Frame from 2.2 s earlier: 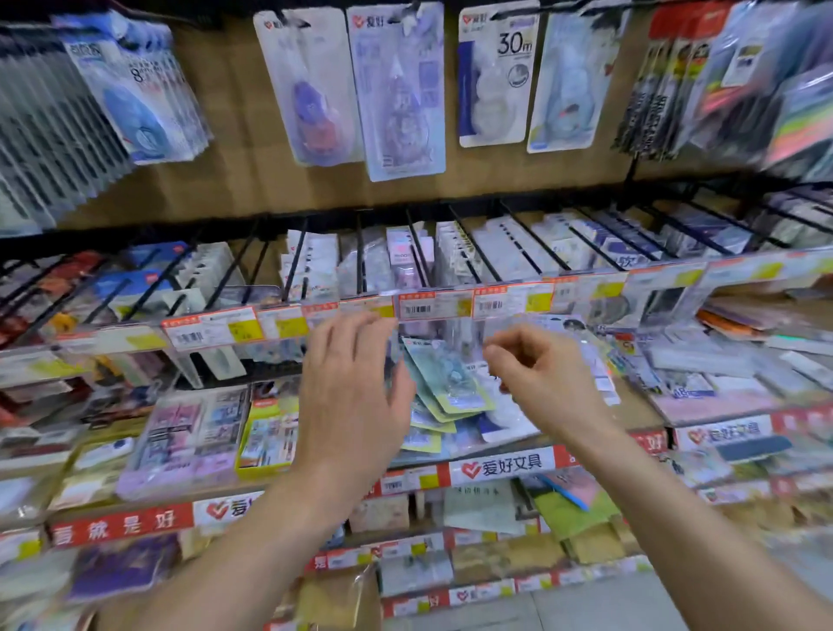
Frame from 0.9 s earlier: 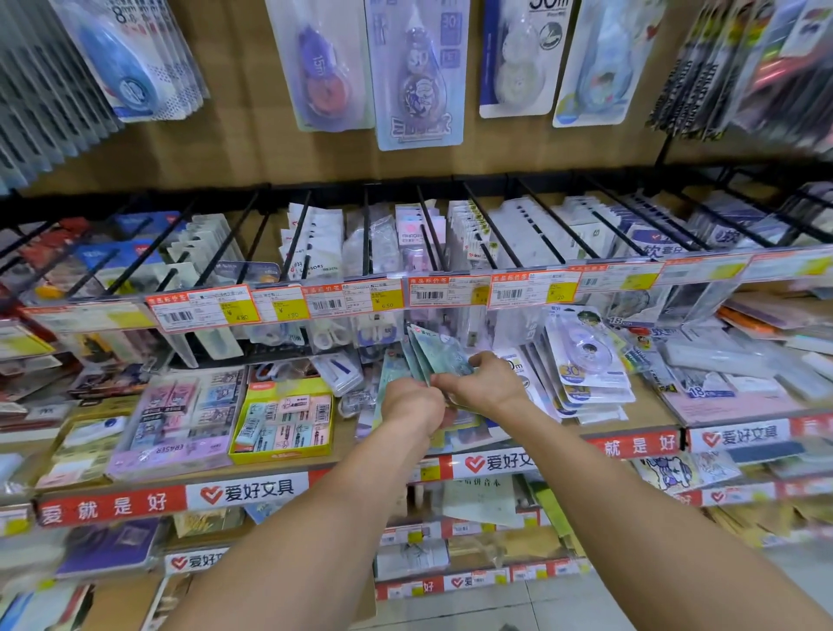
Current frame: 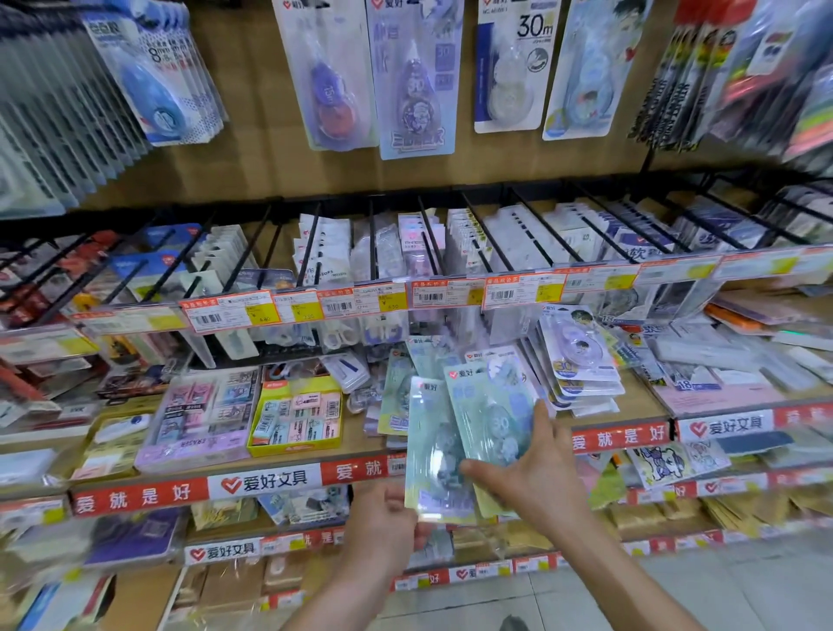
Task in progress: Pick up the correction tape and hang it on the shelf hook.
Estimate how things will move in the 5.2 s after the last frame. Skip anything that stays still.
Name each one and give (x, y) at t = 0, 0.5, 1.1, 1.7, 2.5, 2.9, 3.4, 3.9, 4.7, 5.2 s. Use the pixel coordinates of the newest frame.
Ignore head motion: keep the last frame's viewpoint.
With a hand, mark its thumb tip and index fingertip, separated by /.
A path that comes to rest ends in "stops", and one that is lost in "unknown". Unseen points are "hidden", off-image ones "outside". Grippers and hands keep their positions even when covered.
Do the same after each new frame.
green correction tape pack: (495, 432) (539, 401) (489, 172) (427, 67) (391, 49) (402, 66) (380, 20) stops
green correction tape pack: (436, 450) (429, 442) (358, 293) (349, 276) (346, 277) (350, 273) (366, 246) (440, 182) (457, 119) (433, 95)
left hand: (403, 515)/(414, 498) (379, 534)/(384, 517) (323, 384)/(323, 367) (320, 356)/(319, 342) (313, 354)/(316, 341) (315, 348)/(316, 336) (326, 326)/(326, 309) (384, 269)/(386, 259) (373, 315)/(356, 269) (375, 327)/(352, 285)
right hand: (461, 462)/(543, 397) (504, 420)/(571, 363) (491, 213)/(523, 167) (462, 115)/(522, 41) (462, 110)/(519, 51) (442, 100)/(486, 45) (445, 102)/(476, 87) (432, 210)/(499, 106) (453, 141)/(515, 46) (427, 105)/(478, 28)

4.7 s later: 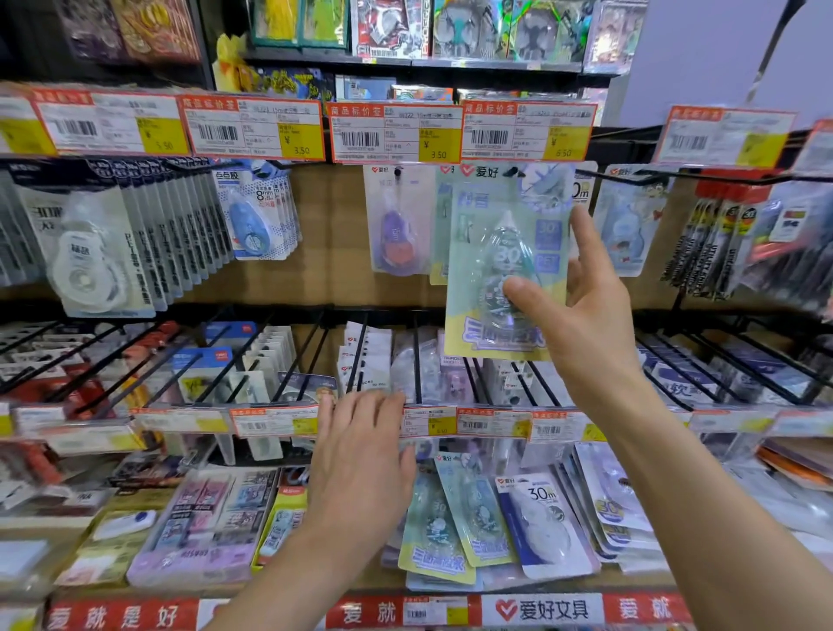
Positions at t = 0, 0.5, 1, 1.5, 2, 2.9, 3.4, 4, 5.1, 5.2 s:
green correction tape pack: (508, 260) (483, 234) (467, 239) stops
green correction tape pack: (474, 509) (474, 509) (474, 509) (474, 509) (465, 490) (496, 540) (565, 596) (573, 486) (510, 251) (505, 254)
green correction tape pack: (433, 526) (433, 526) (433, 526) (433, 526) (429, 508) (444, 547) (485, 584) (475, 478) (405, 420) (404, 420)
left hand: (417, 438)/(404, 388) (416, 449)/(397, 402) (415, 443)/(398, 399) (448, 520)/(436, 468) (440, 536)/(413, 539) (466, 585)/(467, 567) outside/(505, 610) (498, 547)/(481, 498) (411, 465)/(392, 440) (411, 468)/(391, 443)
right hand: (512, 287)/(569, 216) (482, 248)/(529, 193) (512, 280)/(549, 235) (527, 536)/(518, 525) (449, 527)/(479, 501) (461, 564)/(508, 521) (541, 588)/(571, 557) (575, 495)/(617, 425) (510, 245)/(580, 177) (510, 250)/(567, 186)

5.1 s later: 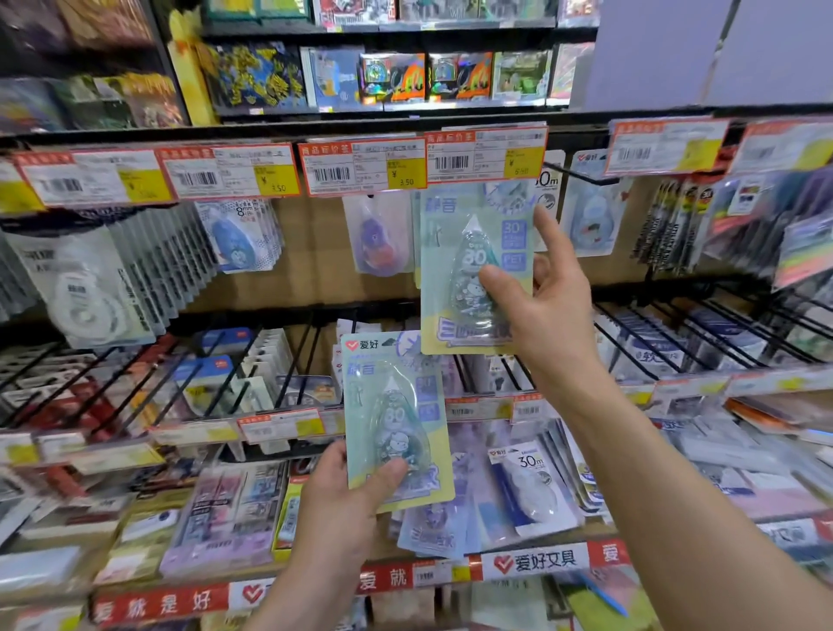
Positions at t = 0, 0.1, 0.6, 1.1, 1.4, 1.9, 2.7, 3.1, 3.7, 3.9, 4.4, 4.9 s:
green correction tape pack: (478, 267) (475, 267) (468, 256) (453, 233) (453, 233) (453, 233) (453, 233) hidden hidden hidden hidden hidden
green correction tape pack: (397, 420) (396, 420) (406, 415) (408, 391) (435, 362) (480, 270) (466, 252) (456, 239) stops
purple correction tape pack: (433, 524) (433, 524) (433, 524) (433, 524) (433, 524) (433, 524) (433, 524) (433, 524) (433, 524) (433, 524) (446, 495) (462, 497)
left hand: (406, 458)/(387, 437) (406, 460)/(387, 439) (415, 452)/(398, 431) (415, 430)/(401, 409) (439, 405)/(425, 383) (423, 417)/(408, 384) (417, 448)/(396, 397) (415, 448)/(395, 396) (417, 460)/(401, 409) (428, 515)/(417, 477) (420, 535)/(405, 527) (417, 547)/(424, 540)
right hand: (477, 260)/(537, 195) (478, 263)/(527, 198) (473, 254)/(516, 206) (466, 245)/(512, 214) (449, 381)/(463, 326) (490, 306)/(534, 228) (471, 271)/(507, 214) (465, 254)/(503, 216) (521, 435)/(511, 434) (505, 534)/(499, 530) (447, 518)/(464, 517) (461, 509)/(470, 505)

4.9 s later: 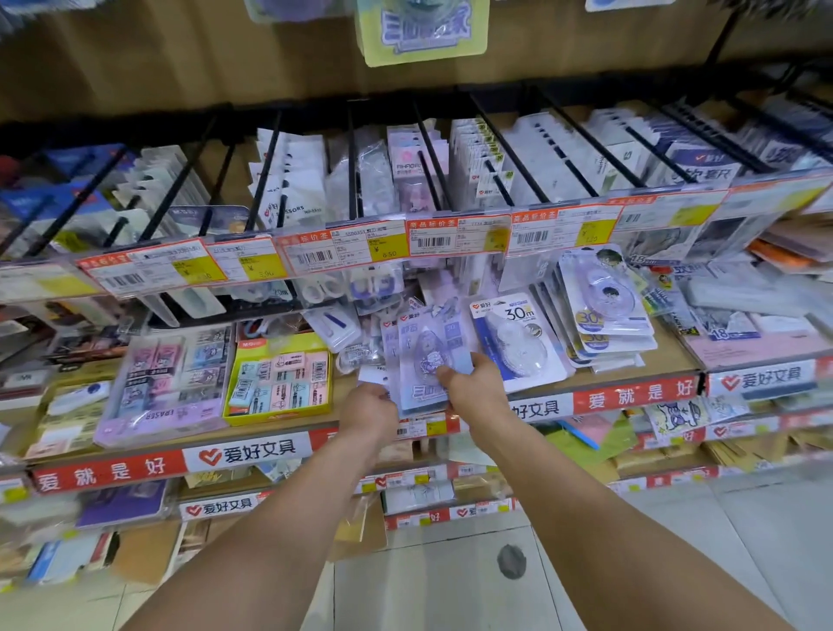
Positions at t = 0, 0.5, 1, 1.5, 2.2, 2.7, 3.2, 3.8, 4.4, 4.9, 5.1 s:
purple correction tape pack: (435, 356) (463, 370) (469, 432) (517, 432) (530, 266) (531, 71) outside outside outside outside hidden
purple correction tape pack: (392, 358) (403, 354) (393, 413) (412, 421) (378, 287) (347, 213) (338, 217) (308, 213) (319, 172) (454, 1) outside
left hand: (388, 407)/(395, 400) (408, 391)/(407, 389) (387, 462)/(394, 455) (390, 489)/(394, 480) (356, 368)/(361, 350) (321, 305)/(324, 291) (310, 304)/(314, 290) (286, 304)/(289, 290) (295, 269)/(298, 255) (366, 190)/(345, 171) (364, 241)/(338, 180)
right hand: (437, 367)/(447, 363) (473, 385)/(486, 379) (474, 463)/(477, 444) (525, 472)/(523, 435) (532, 309)/(549, 290) (533, 195)/(569, 101) outside outside outside (456, 80)/outside outside

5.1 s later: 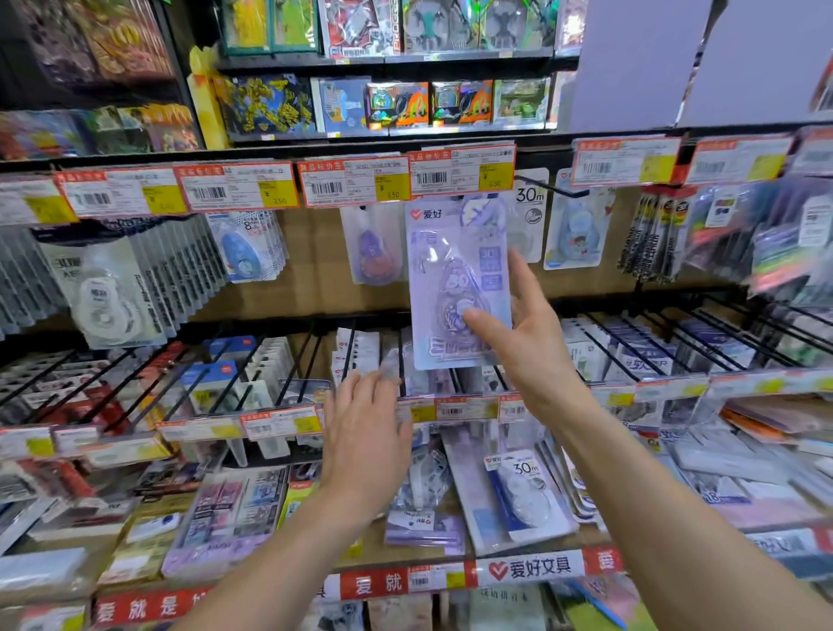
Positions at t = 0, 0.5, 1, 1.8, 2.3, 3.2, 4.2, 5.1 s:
purple correction tape pack: (459, 281) (458, 271) (456, 267) (443, 263) stops
white 30m correction tape pack: hidden hidden hidden hidden hidden hidden (523, 494) (614, 548)
white 30m correction tape pack: (525, 493) (525, 493) (525, 493) (525, 493) (525, 493) (519, 485) (472, 516) (518, 538)
left hand: (409, 410)/(396, 374) (405, 429)/(391, 386) (405, 434)/(391, 386) (404, 431)/(389, 389) (468, 480)/(459, 441) (513, 524)/(514, 522) (458, 537)/(460, 539) (497, 585)/(499, 565)
right hand: (465, 313)/(495, 251) (460, 294)/(508, 234) (459, 285)/(499, 238) (501, 327)/(500, 314) (550, 515)/(548, 507) (519, 515)/(545, 505) (521, 517)/(564, 532) (605, 613)/(614, 574)

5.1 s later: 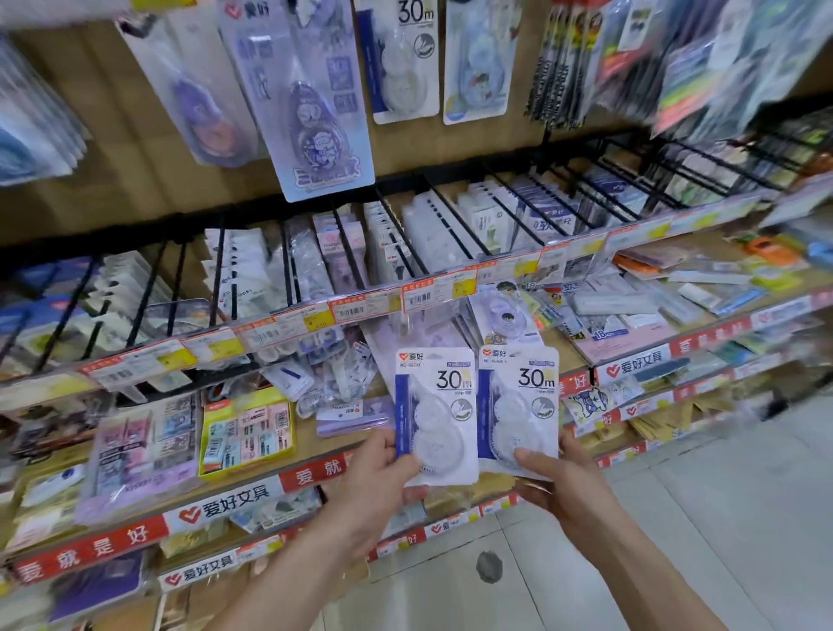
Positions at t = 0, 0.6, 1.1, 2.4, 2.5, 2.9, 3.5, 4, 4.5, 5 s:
white 30m correction tape pack: (518, 410) (519, 350) (605, 216) (489, 85) (465, 78) (432, 60) (549, 15) stops
white 30m correction tape pack: (436, 415) (398, 341) (399, 310) (408, 290) (410, 292) (413, 284) (464, 212) (473, 126) (466, 102) (424, 69)
left hand: (419, 459)/(420, 442) (381, 397)/(376, 369) (398, 358)/(384, 337) (406, 331)/(397, 314) (410, 332)/(399, 316) (411, 328)/(398, 306) (456, 268)/(444, 242) (427, 284)/(403, 252) (423, 310)/(404, 280) (419, 319)/(401, 281)
right hand: (512, 456)/(520, 422) (512, 372)/(513, 343) (531, 280)/(527, 258) (462, 124)/(462, 118) (444, 110)/(452, 100) (420, 91)/(425, 107) (539, 163)/(484, 182) (489, 174)/(500, 138) (488, 140)/(495, 105) (436, 92)/(443, 78)

